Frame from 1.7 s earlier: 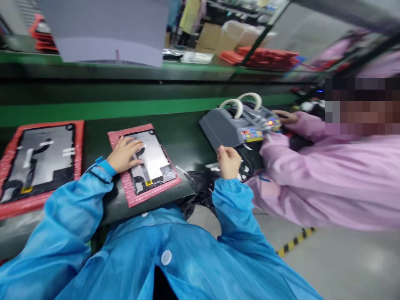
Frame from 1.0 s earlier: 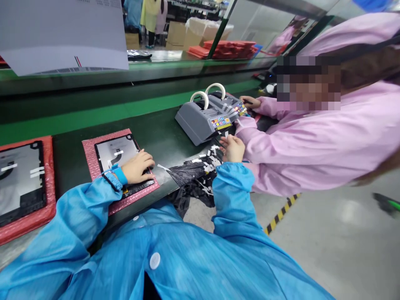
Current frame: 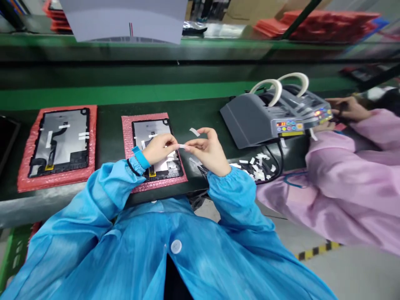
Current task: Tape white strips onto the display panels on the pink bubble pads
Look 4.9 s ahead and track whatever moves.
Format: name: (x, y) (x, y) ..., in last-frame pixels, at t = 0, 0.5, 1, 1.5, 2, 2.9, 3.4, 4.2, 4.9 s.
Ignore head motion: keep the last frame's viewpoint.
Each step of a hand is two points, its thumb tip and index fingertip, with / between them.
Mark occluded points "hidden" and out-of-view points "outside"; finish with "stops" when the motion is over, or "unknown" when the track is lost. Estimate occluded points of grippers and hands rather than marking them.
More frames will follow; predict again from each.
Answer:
display panel with flex cable: (155, 149) (155, 149) (155, 149) (155, 149) (155, 149) (155, 149) (155, 149) (155, 149) (117, 147)
pink bubble pad: (153, 152) (153, 152) (153, 152) (153, 152) (153, 152) (153, 152) (153, 152) (153, 154) (119, 151)
white tape strip: (194, 132) (189, 130) (184, 133) (182, 133) (177, 140) (173, 143) (174, 143) (173, 139) (145, 126)
white tape strip: (182, 146) (178, 143) (175, 147) (174, 148) (174, 147) (174, 147) (174, 147) (174, 147) (143, 136)
left hand: (181, 146)/(175, 148) (173, 143)/(169, 147) (170, 146)/(168, 151) (170, 147)/(167, 151) (172, 136)/(168, 138) (169, 139)/(166, 143) (169, 142)/(166, 144) (131, 143)/(123, 146) (92, 141)/(85, 136)
right hand: (183, 148)/(199, 134) (178, 143)/(192, 133) (177, 147)/(185, 135) (177, 148)/(184, 135) (178, 146)/(180, 140) (177, 141)/(176, 145) (176, 142)/(174, 146) (182, 145)/(177, 144) (137, 135)/(136, 118)

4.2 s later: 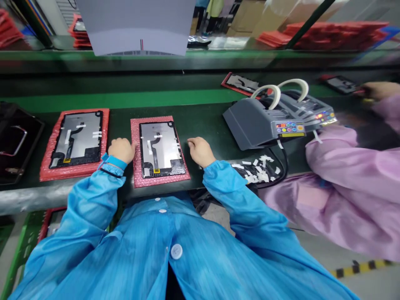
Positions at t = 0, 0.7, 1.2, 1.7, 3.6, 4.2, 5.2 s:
display panel with flex cable: (160, 149) (133, 141) (83, 143) (81, 140) stops
pink bubble pad: (159, 152) (131, 147) (83, 147) (80, 143) stops
display panel with flex cable: (242, 83) (242, 83) (242, 83) (242, 83) (190, 102) (170, 150) (169, 150)
pink bubble pad: (239, 87) (239, 87) (239, 87) (239, 87) (191, 107) (169, 155) (168, 155)
white tape strip: (177, 140) (153, 126) (99, 137) hidden hidden (98, 136) (98, 136)
white tape strip: (179, 146) (151, 133) (96, 140) hidden hidden (98, 139) (98, 139)
white tape strip: hidden hidden hidden (292, 146) (229, 85) (178, 138) (165, 135)
left hand: (139, 142)/(131, 145) (105, 138)/(100, 133) (56, 140)/(56, 138) (135, 131)/(132, 119) (189, 110)/(185, 108) (154, 145)/(149, 145) (164, 153)/(167, 139)
right hand: (186, 145)/(182, 145) (145, 133)/(145, 119) (97, 142)/(100, 138) (281, 143)/(275, 152) (215, 109)/(226, 96) (181, 140)/(183, 141) (169, 136)/(168, 138)

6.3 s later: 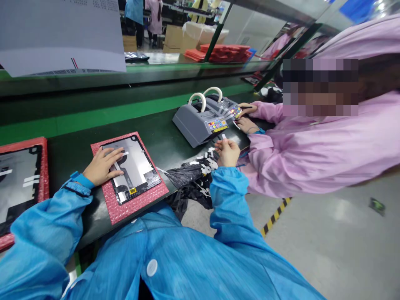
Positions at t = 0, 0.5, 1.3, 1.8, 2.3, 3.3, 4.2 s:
white tape strip: (224, 137) (228, 133) (161, 137) (153, 142) (152, 143) (146, 154) (146, 155)
white tape strip: hidden (216, 135) (152, 154) (148, 159) stops
left hand: (122, 169)/(123, 155) (124, 163)/(125, 154) (146, 154)/(144, 158) (143, 158)/(142, 162) (143, 160)/(142, 164) (141, 154)/(140, 157) (142, 158)/(139, 160)
right hand: (222, 134)/(222, 141) (216, 135)/(227, 137) (153, 153)/(164, 141) (149, 157)/(156, 144) (151, 159)/(153, 147) (147, 154)/(150, 155) (150, 155)/(152, 157)

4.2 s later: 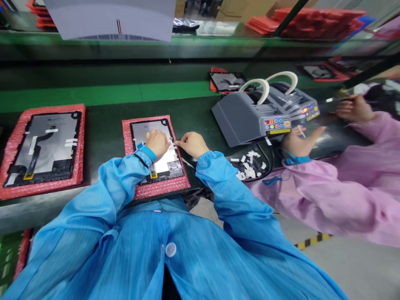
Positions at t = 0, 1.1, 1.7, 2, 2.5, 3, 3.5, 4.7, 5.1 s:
display panel with flex cable: (156, 152) (89, 143) (63, 143) stops
pink bubble pad: (155, 157) (101, 148) (51, 148) stops
display panel with flex cable: (227, 82) (227, 82) (227, 82) (227, 82) (227, 82) (200, 58) (175, 118) (161, 166) (161, 166)
pink bubble pad: (220, 77) (220, 77) (220, 77) (220, 77) (220, 77) (198, 69) (130, 118) (161, 145) (161, 145)
white tape strip: hidden (101, 121) (66, 124) (49, 126) stops
white tape strip: (173, 142) (133, 130) (92, 133) (71, 135) stops
white tape strip: (173, 148) (131, 137) (90, 139) (70, 139) stops
white tape strip: hidden hidden (275, 143) (275, 143) (285, 134) (254, 149) (265, 162) (158, 150) (158, 151)
left hand: (168, 144)/(165, 146) (71, 136)/(71, 134) (81, 124)/(77, 115) (171, 106)/(168, 110) (193, 83)/(181, 88) (181, 74)/(178, 74) (145, 69)/(150, 65) (154, 169)/(159, 156) (155, 169)/(160, 152)
right hand: (177, 144)/(179, 145) (120, 134)/(119, 122) (157, 136)/(161, 137) (282, 145)/(269, 153) (285, 132)/(278, 144) (255, 146)/(247, 155) (269, 166)/(260, 170) (161, 148)/(162, 152) (161, 149)/(161, 152)

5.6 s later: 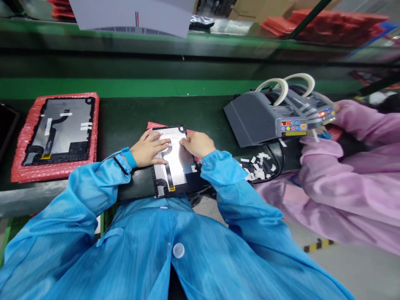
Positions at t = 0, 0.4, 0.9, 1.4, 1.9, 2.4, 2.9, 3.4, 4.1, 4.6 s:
white tape strip: hidden (287, 144) (310, 143) (319, 141) (228, 126) (220, 135) (206, 142) (208, 140) (194, 152) (190, 152)
white tape strip: hidden hidden hidden (285, 141) (205, 145) (200, 153) (193, 156) stops
left hand: (166, 162)/(171, 147) (167, 158)/(174, 145) (168, 155)/(173, 140) (186, 146)/(187, 137) (205, 144)/(198, 148) (195, 151)/(191, 157) (189, 156)/(186, 160) (187, 156)/(184, 157) (190, 150)/(188, 153) (187, 152)/(184, 157)
right hand: (181, 143)/(186, 147) (292, 140)/(282, 153) (303, 145)/(302, 150) (288, 140)/(311, 147) (210, 145)/(224, 132) (203, 151)/(216, 141) (196, 157)/(206, 146) (197, 158)/(206, 145) (197, 151)/(200, 154) (193, 153)/(195, 157)

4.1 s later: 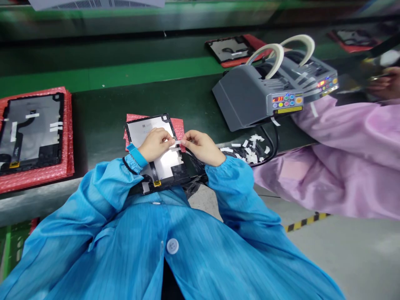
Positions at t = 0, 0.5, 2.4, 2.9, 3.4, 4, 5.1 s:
display panel with flex cable: (157, 153) (157, 153) hidden hidden (168, 139) hidden (40, 137)
pink bubble pad: (155, 133) (155, 133) (156, 135) outside (14, 125) (34, 146) (30, 152)
white tape strip: hidden hidden hidden hidden (161, 108) hidden (22, 122)
white tape strip: (177, 142) (175, 143) hidden hidden (186, 127) hidden (51, 127)
white tape strip: (177, 150) (177, 150) hidden hidden (187, 134) hidden (51, 131)
left hand: (173, 141)/(171, 145) (170, 144)/(169, 149) (136, 133)/(132, 136) unknown

